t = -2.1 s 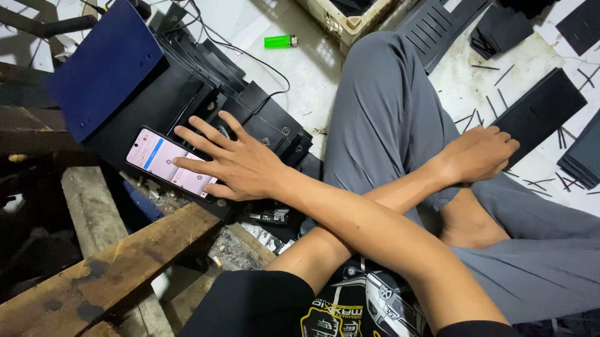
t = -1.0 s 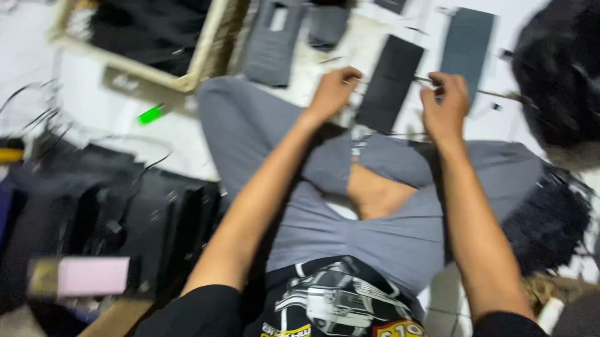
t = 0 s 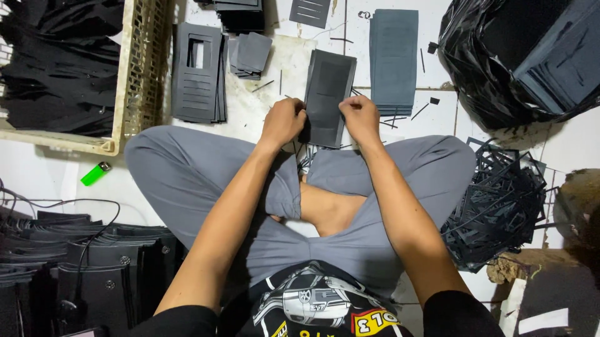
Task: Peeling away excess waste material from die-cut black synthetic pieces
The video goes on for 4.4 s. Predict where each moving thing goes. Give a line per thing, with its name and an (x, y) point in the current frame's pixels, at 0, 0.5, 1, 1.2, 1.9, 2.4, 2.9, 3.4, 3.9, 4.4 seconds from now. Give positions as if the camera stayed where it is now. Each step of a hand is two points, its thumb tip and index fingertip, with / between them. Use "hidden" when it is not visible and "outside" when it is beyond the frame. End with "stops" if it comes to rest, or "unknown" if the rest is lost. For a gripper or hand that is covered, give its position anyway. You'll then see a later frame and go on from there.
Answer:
black slotted wallet panel: (329, 97) (331, 96) (322, 114) (326, 129) (313, 129) (322, 123) (322, 125) (312, 140) (319, 118) (311, 132)
small dark rectangular cutout: hidden hidden hidden hidden hidden (369, 96) (323, 77) (253, 47) stops
left hand: (303, 112)/(302, 109) (302, 103)/(302, 100) (316, 91)/(298, 74) (312, 94)/(316, 98) (318, 106)/(317, 96) (300, 97)/(301, 93) (308, 109)/(305, 102) (300, 112)/(300, 114) (300, 83)/(310, 101) (322, 112)/(318, 103)
right hand: (341, 107)/(343, 105) (347, 98)/(351, 97) (350, 114)/(346, 118) (361, 106)/(355, 111) (324, 120)/(323, 104) (372, 89)/(380, 83) (323, 83)/(322, 76) (288, 67)/(280, 48) (349, 100)/(345, 100) (328, 115)/(323, 106)

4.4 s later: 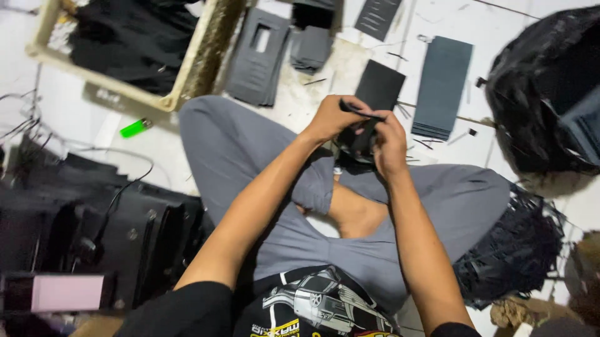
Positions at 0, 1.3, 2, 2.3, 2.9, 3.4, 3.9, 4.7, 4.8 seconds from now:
black slotted wallet panel: (358, 136) (363, 122) (371, 139) (396, 137) (345, 87) (353, 97) (361, 115) stops
thin black waste border: hidden hidden hidden (452, 100) (383, 147) (467, 160) hidden hidden hidden
left hand: (371, 120)/(369, 110) (365, 96)/(372, 102) (366, 110)/(355, 108) (379, 140)/(377, 138) (336, 73)/(338, 86) (344, 80)/(342, 95) (358, 110)/(357, 114) (347, 109)/(349, 115) (345, 105)/(349, 114)
right hand: (376, 124)/(373, 115) (371, 117)/(374, 119) (406, 129)/(387, 134) (455, 112)/(433, 111) (336, 162)/(338, 155) (487, 138)/(475, 140) (591, 278)/outside (367, 123)/(374, 105) (367, 120)/(373, 107)

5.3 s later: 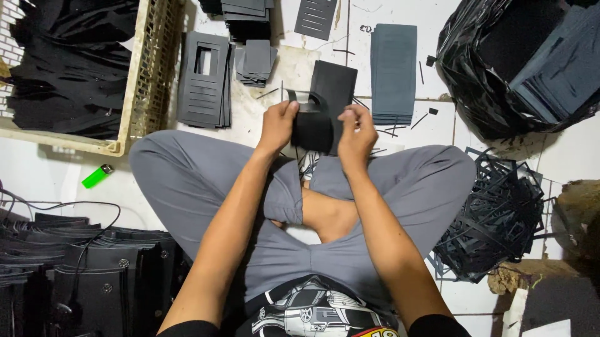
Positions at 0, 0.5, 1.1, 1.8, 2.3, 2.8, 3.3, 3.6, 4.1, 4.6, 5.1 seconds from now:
black slotted wallet panel: (311, 124) (320, 122) (312, 128) (321, 129) (317, 124) (321, 136) (322, 131) (318, 126) (316, 126) (318, 120) (314, 121)
left hand: (295, 105)/(299, 116) (301, 107)/(306, 110) (309, 117)/(310, 121) (317, 121)/(317, 122) (317, 117)/(311, 118) (316, 118)/(318, 121) (319, 120)/(317, 122) (318, 116)/(317, 120) (312, 111)/(311, 116) stops
right hand: (349, 113)/(344, 110) (338, 118)/(327, 116) (314, 127)/(316, 127) (319, 131)/(321, 128) (321, 127)/(324, 129) (324, 131)/(323, 128) (322, 129)/(325, 128) (314, 133)/(317, 131) (320, 125)/(320, 123) (324, 118)/(328, 109) (324, 116)/(321, 116)

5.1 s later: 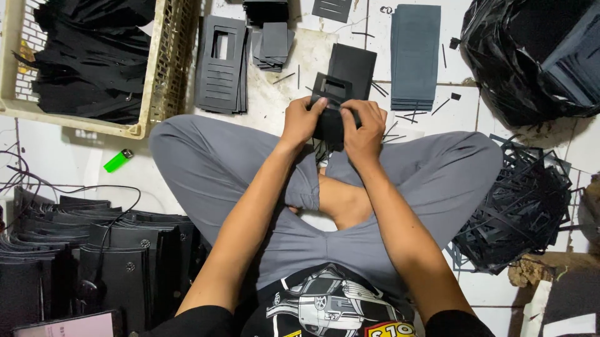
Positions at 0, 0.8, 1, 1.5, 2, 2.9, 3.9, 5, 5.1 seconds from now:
left hand: (325, 100)/(326, 106) (337, 108)/(332, 108) (338, 109)/(336, 106) (336, 103)/(334, 110) (324, 102)/(326, 109) (343, 110)/(340, 108) (327, 106)/(329, 110) (316, 101)/(306, 88) (320, 96)/(319, 84)
right hand: (342, 107)/(339, 107) (350, 111)/(349, 108) (341, 112)/(342, 115) (332, 117)/(334, 118) (323, 123)/(325, 121) (350, 109)/(342, 109) (342, 114)/(343, 107) (347, 109)/(346, 108) (349, 108)/(347, 108)

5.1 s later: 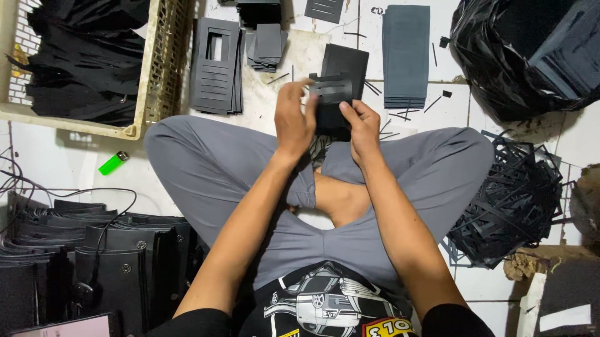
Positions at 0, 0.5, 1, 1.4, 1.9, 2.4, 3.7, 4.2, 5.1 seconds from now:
left hand: (315, 93)/(313, 82) (339, 104)/(335, 104) (331, 103)/(327, 104) (335, 109)/(331, 110) (325, 110)/(325, 114) (323, 104)/(324, 107) (333, 111)/(331, 111) (327, 105)/(327, 109) (331, 111)/(330, 111)
right hand: (343, 105)/(342, 105) (344, 106)/(340, 105) (345, 105)/(341, 104) (343, 105)/(342, 104) (331, 113)/(331, 113) (335, 113)/(330, 112) (339, 111)/(339, 112) (334, 111)/(331, 115) (337, 110)/(333, 110)

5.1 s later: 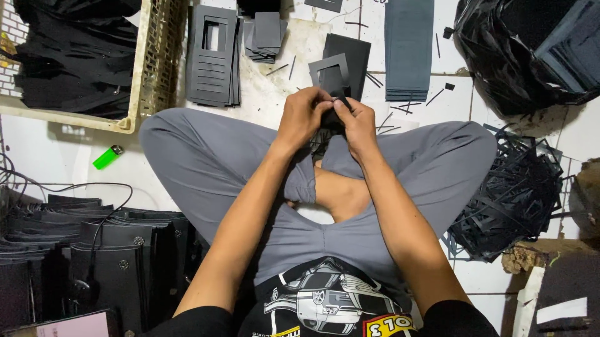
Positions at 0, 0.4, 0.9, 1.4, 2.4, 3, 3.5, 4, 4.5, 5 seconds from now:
black slotted wallet panel: (335, 92) (336, 92) (334, 94) (330, 96) (343, 92) (331, 86) (265, 68) (206, 54) stops
left hand: (331, 104)/(330, 104) (311, 102)/(313, 100) (330, 105)/(329, 105) (319, 95)/(322, 99) (328, 107)/(321, 121) (312, 91)/(318, 69) (239, 75)/(237, 41) (188, 58)/(187, 41) (317, 121)/(317, 112) (216, 158)/(205, 147)
right hand: (337, 103)/(333, 103) (353, 95)/(346, 93) (336, 104)/(336, 101) (332, 106)/(327, 105) (380, 90)/(379, 92) (345, 109)/(343, 93) (284, 95)/(292, 66) (286, 102)/(290, 94) (327, 140)/(328, 124) (332, 122)/(329, 115)

